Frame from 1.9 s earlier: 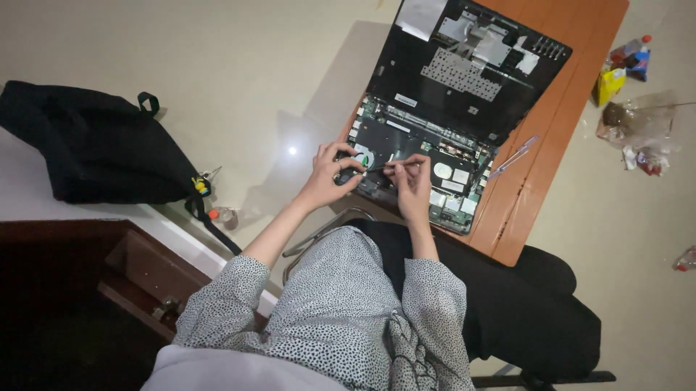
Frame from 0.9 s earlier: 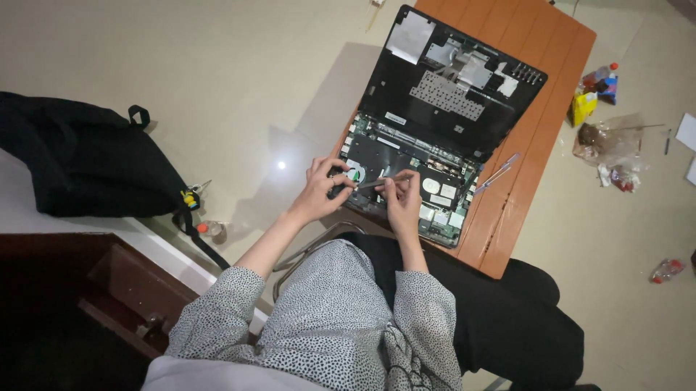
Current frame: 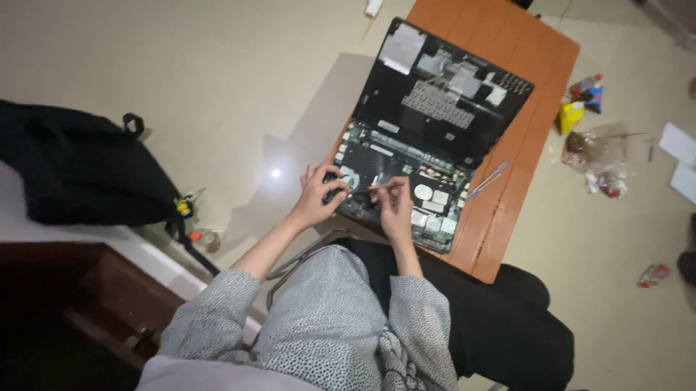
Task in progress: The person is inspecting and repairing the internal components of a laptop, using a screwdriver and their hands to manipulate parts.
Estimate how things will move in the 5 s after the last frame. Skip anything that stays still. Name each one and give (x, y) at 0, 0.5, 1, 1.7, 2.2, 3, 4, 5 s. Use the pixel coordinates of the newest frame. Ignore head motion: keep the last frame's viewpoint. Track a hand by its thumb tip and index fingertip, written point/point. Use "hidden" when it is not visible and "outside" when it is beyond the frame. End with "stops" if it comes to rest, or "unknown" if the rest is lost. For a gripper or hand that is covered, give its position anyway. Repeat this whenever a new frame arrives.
left hand: (345, 194)/(346, 193) (345, 193)/(346, 192) (345, 193)/(347, 193) (345, 194)/(346, 194) (346, 193)/(346, 194) (346, 193)/(347, 194) (337, 197)/(342, 192) (342, 193)/(335, 175)

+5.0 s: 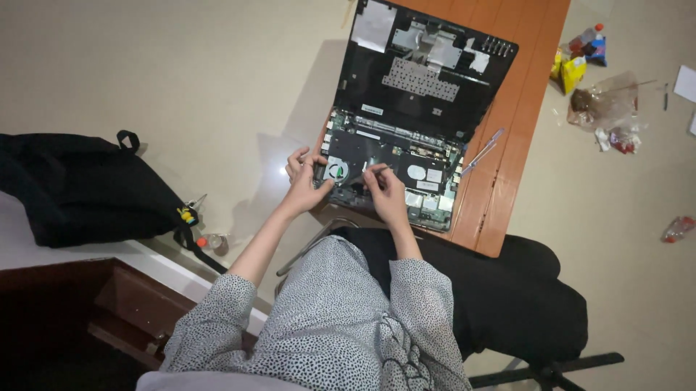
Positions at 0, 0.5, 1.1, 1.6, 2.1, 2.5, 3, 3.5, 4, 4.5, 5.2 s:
right hand: (365, 172)/(364, 172) (361, 175)/(359, 173) (356, 180)/(352, 178) (359, 180)/(355, 177) (358, 178)/(356, 174) (359, 177)/(357, 174) (358, 177)/(355, 174) (355, 180)/(354, 176) (357, 177)/(356, 175) (360, 176)/(358, 174) (354, 183)/(352, 181)

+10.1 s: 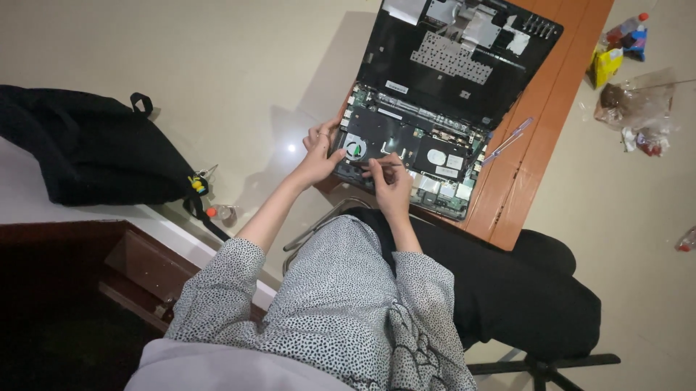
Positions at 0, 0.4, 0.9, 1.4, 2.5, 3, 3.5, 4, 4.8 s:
thin metal screwdriver: (377, 164) (379, 170) (541, 155) hidden hidden hidden hidden hidden hidden
right hand: (371, 160)/(371, 163) (366, 167)/(365, 169) (562, 153)/(542, 136) (390, 375)/(393, 364) (483, 189)/(479, 174) (471, 194)/(470, 186) (456, 198)/(464, 193) (464, 194)/(470, 193) (467, 190)/(474, 191)

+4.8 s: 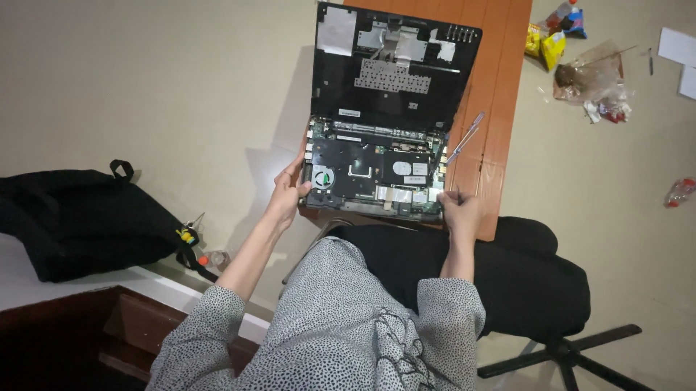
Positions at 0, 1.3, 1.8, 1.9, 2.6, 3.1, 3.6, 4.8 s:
left hand: (314, 183)/(305, 151) (378, 183)/(378, 151) (381, 193)/(378, 152) (381, 191)/(378, 155) stops
right hand: (440, 194)/(447, 194) (438, 198)/(448, 196) (420, 186)/(422, 185) (402, 194)/(402, 192) (395, 212)/(390, 209) (387, 215)/(387, 217) stops

